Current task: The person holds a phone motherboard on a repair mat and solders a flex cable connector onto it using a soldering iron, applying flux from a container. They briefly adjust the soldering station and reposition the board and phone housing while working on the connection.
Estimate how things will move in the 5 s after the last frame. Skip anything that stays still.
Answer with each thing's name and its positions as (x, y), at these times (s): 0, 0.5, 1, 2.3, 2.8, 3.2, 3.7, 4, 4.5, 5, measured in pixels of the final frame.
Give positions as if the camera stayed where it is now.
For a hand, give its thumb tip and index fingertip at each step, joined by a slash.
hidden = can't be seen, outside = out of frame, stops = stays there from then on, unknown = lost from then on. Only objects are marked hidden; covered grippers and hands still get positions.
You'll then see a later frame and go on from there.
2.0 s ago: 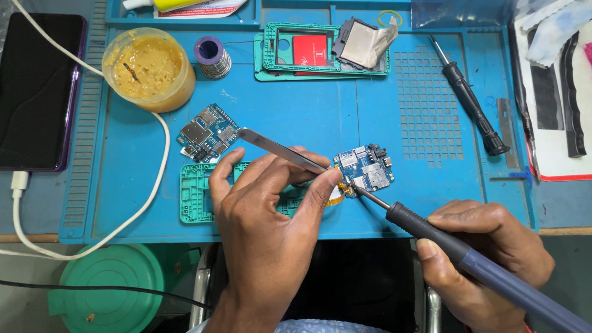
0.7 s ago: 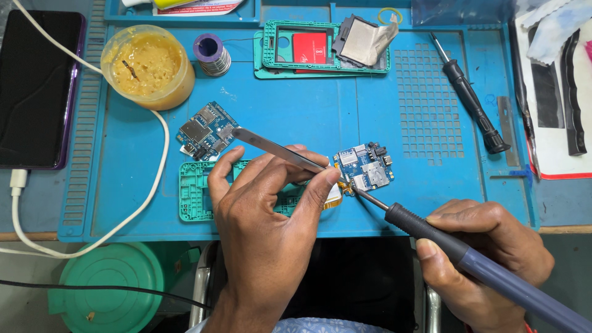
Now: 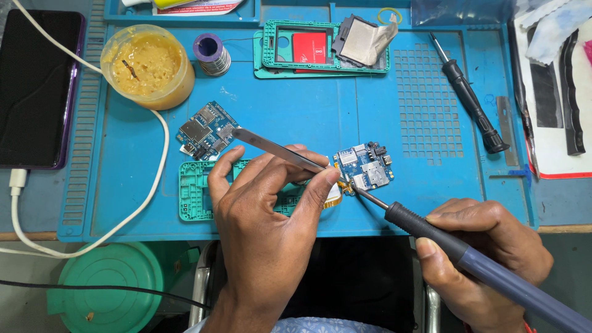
metal tweezers: (285, 154) (284, 153) (285, 153) (284, 153) (284, 153) (282, 153) (284, 152) (281, 154) (275, 152) (260, 158)
green phone back housing with speaker: (245, 189) (246, 188) (246, 188) (245, 188) (245, 189) (245, 189) (245, 188) (245, 188) (275, 194) (264, 191)
left hand: (335, 176)/(325, 174) (335, 176)/(325, 176) (335, 177)/(324, 176) (334, 176)/(323, 175) (334, 176)/(323, 175) (333, 176)/(323, 173) (335, 176)/(322, 174) (334, 176)/(324, 174) (330, 174)/(314, 174) (318, 172)/(307, 164)

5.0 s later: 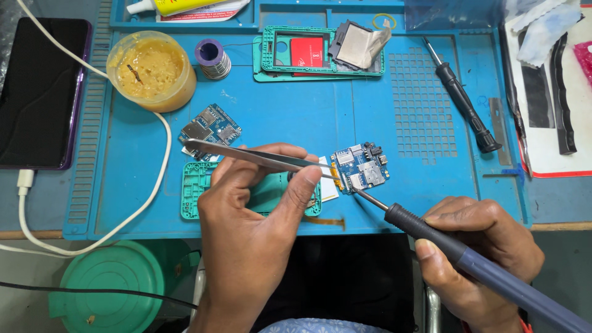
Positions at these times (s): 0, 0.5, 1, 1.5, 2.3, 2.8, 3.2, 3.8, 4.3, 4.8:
metal tweezers: (259, 158) (203, 152) (386, 64) (389, 124) (371, 130) stops
green phone back housing with speaker: (263, 191) (263, 191) (263, 191) (263, 191) (263, 191) (250, 196) (241, 191) (239, 181) (237, 177) (236, 175)
left hand: (316, 173)/(305, 165) (282, 156)/(266, 139) (358, 120)/(340, 97) (350, 120)/(347, 125) (316, 260)/(308, 159) (273, 230)/(268, 162) (272, 220)/(257, 159) (268, 204)/(247, 152) (264, 197)/(243, 150) (262, 195)/(241, 150)

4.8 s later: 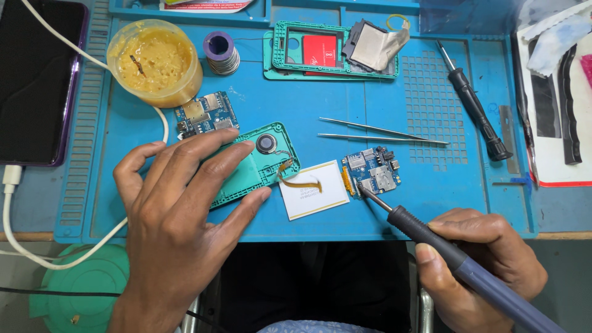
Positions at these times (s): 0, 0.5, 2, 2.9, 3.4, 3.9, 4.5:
soldering iron: (463, 266) (459, 264) (463, 269) (458, 265) (472, 274) (462, 264) (451, 237)
green phone back housing with speaker: (240, 176) (240, 176) (242, 176) (242, 177) (238, 173) (216, 171) (216, 171)
left hand: (265, 197)/(246, 150) (264, 196)/(246, 151) (265, 196)/(248, 154) (266, 195)/(249, 154) (260, 192)/(246, 150) (310, 242)/(318, 216) (326, 216)/(332, 163)
right hand: (422, 241)/(440, 231) (418, 238)/(438, 229) (426, 246)/(443, 236) (422, 239)/(440, 230) (434, 241)/(454, 237) (425, 237)/(442, 229) (413, 219)/(429, 207)

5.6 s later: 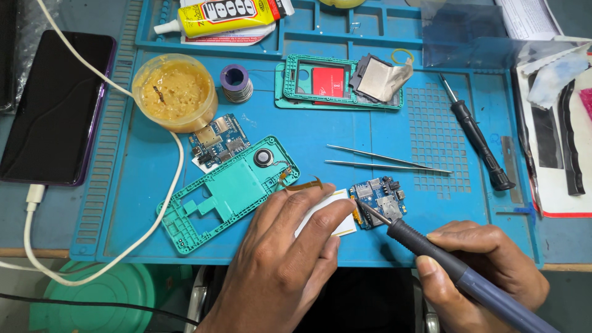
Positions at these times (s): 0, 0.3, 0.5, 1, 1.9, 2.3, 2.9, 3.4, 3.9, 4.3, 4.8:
soldering iron: (462, 275) (462, 275) (460, 276) (460, 276) (456, 275) (459, 272) (459, 274) (460, 275) (463, 278) (467, 279) (473, 286)
right hand: (425, 257)/(439, 243) (425, 258)/(438, 244) (423, 259)/(437, 245) (421, 257)/(435, 245) (420, 256)/(434, 243) (420, 251)/(434, 240) (419, 253)/(436, 240) (421, 253)/(435, 240) (424, 256)/(439, 244) (427, 260)/(441, 247) (434, 265)/(449, 256)

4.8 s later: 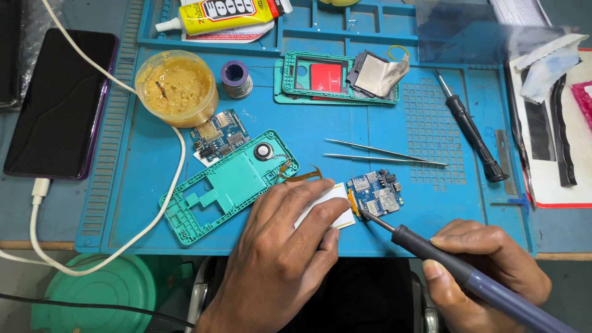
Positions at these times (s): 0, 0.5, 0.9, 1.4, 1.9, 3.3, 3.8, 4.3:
soldering iron: (470, 277) (473, 286) (472, 290) (469, 293) (466, 289) (453, 273) stops
right hand: (431, 257)/(446, 248) (435, 263)/(448, 257) (431, 267)/(447, 255) (425, 268)/(443, 256) (428, 265)/(442, 253) (415, 253)/(432, 239) (416, 251)/(432, 237) (417, 248)/(432, 238)

